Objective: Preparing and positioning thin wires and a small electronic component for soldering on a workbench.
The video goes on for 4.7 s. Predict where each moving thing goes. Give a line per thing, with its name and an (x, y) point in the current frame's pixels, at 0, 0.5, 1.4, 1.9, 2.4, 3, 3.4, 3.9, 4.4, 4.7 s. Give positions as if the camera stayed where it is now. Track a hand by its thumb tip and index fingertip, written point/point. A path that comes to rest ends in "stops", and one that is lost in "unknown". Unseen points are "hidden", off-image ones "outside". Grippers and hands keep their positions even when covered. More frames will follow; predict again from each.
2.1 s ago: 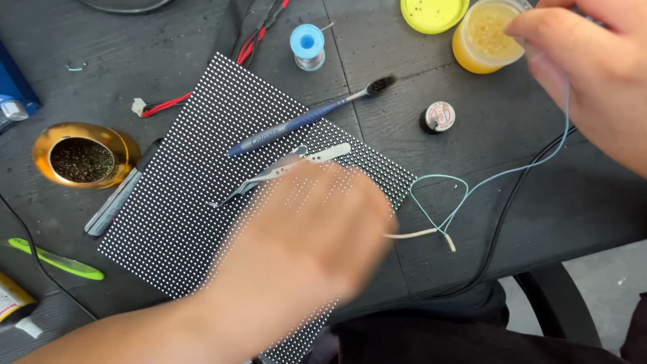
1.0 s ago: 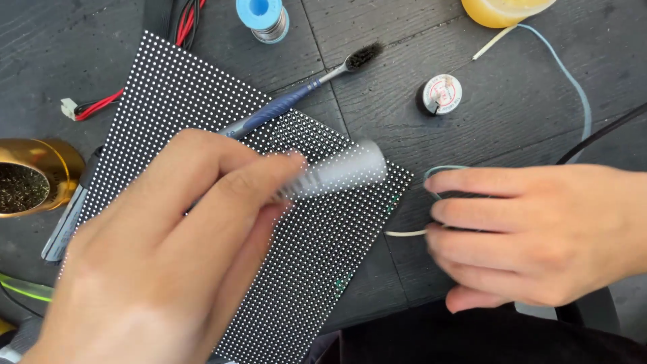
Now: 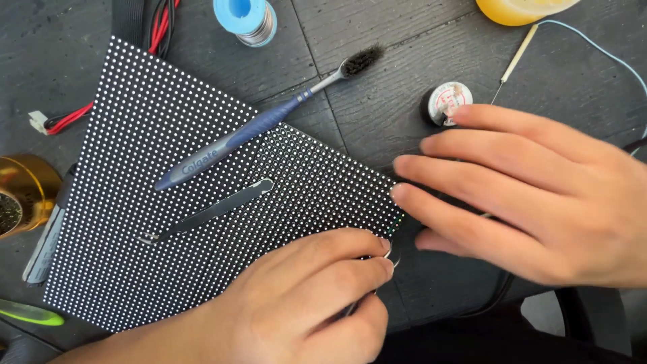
silver perforated tweezers: (366, 295) (386, 244) (393, 238) stops
left hand: (376, 288)/(373, 305) (374, 269)/(369, 282) (388, 271)/(373, 289) (387, 268)/(380, 274) (389, 269)/(374, 287) (392, 272)/(380, 272) (391, 267)/(384, 261) (392, 271)/(383, 270) (392, 271)/(385, 253) (395, 273)/(385, 259)
right hand: (412, 240)/(399, 189) (401, 211)/(388, 176) (408, 208)/(393, 179) (409, 206)/(394, 178) (411, 212)/(390, 181) (411, 207)/(392, 180) (412, 206)/(392, 179) (408, 205)/(390, 179) (406, 206)/(391, 179) (404, 209)/(390, 182)

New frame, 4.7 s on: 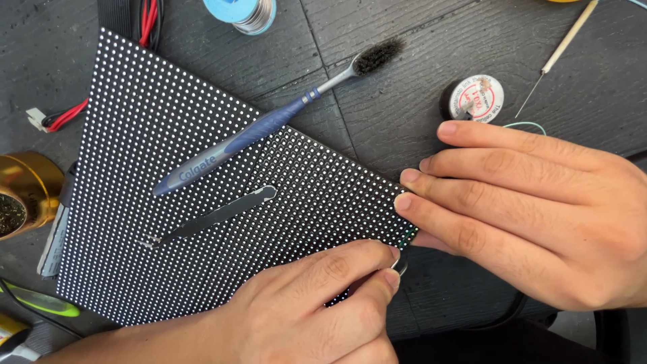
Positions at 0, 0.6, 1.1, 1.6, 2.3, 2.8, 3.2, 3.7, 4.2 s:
left hand: (399, 314)/(390, 291) (398, 309)/(388, 286) (398, 307)/(388, 287) (394, 313)/(386, 308) (389, 306)/(378, 321) (395, 309)/(388, 293) (396, 305)/(388, 288) stops

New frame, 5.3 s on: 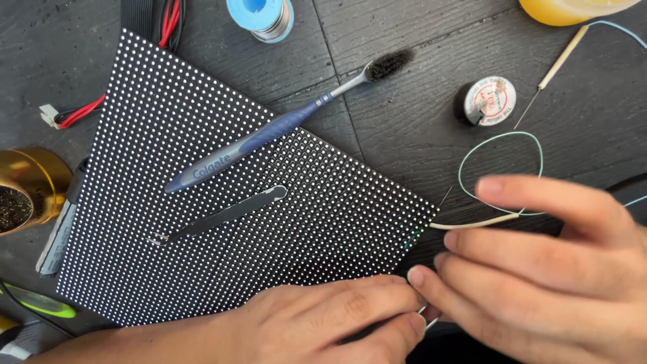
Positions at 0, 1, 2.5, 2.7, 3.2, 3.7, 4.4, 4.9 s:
silver perforated tweezers: (425, 316) (410, 259) stops
left hand: (401, 332)/(418, 325) (409, 303)/(397, 292) (410, 296)/(397, 301) (410, 296)/(394, 305) (415, 303)/(405, 288) (407, 295)/(393, 313) (414, 301)/(399, 299) (416, 299)/(406, 285)
right hand: (429, 269)/(416, 277) (427, 232)/(412, 192) (431, 229)/(417, 194) (431, 229)/(417, 194) (428, 230)/(414, 193) (428, 233)/(414, 192) stops

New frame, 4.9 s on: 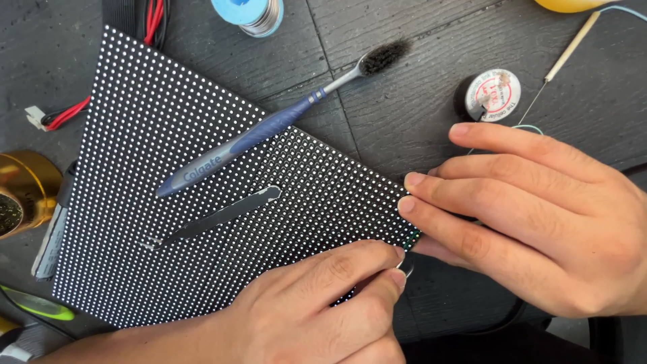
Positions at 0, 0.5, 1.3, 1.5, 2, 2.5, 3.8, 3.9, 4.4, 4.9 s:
left hand: (406, 312)/(397, 296) (397, 310)/(384, 325) (401, 313)/(385, 321) (401, 313)/(386, 324) (404, 315)/(384, 326) (402, 305)/(396, 300) (402, 309)/(387, 317) (405, 308)/(390, 320) (397, 312)/(384, 326) (406, 312)/(386, 324)

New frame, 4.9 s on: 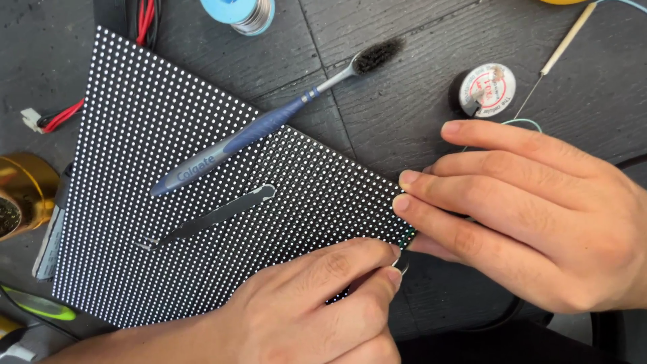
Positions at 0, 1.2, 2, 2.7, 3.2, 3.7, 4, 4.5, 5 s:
left hand: (395, 311)/(377, 323) (385, 307)/(378, 325) (392, 316)/(377, 319) (387, 322)/(364, 334) (383, 318)/(367, 333) (387, 320)/(365, 336) (383, 318)/(363, 338) (385, 315)/(365, 336) (389, 333)/(375, 322)
right hand: (418, 247)/(397, 200) (412, 244)/(397, 200) (412, 244)/(398, 202) (405, 246)/(394, 199) (407, 247)/(397, 199) (410, 246)/(395, 201) (409, 244)/(395, 202) (412, 246)/(398, 204) (415, 246)/(401, 204)

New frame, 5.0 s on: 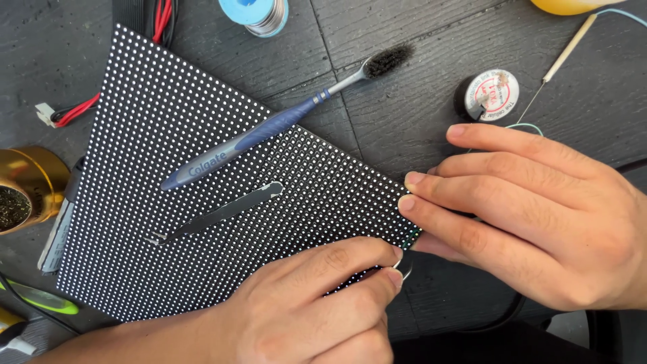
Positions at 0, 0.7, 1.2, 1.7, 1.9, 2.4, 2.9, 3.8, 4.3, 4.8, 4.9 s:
silver perforated tweezers: (399, 269) outside (270, 225) (263, 229) stops
thin light-blue wire with needle probes: (534, 126) (534, 126) (465, 248) (500, 308) outside outside (563, 292) (533, 319) outside outside outside
left hand: (394, 324)/(380, 315) outside/(338, 359) (259, 294)/(210, 299) (280, 283)/(192, 314) outside unknown
right hand: (420, 243)/(407, 203) (425, 298)/(441, 231) (475, 269)/(483, 249) (530, 343)/(524, 327) outside (568, 292)/(638, 268) (580, 245)/(635, 241) (634, 89)/(622, 126) (577, 265)/(536, 255) (474, 284)/(444, 294) (452, 284)/(436, 277)

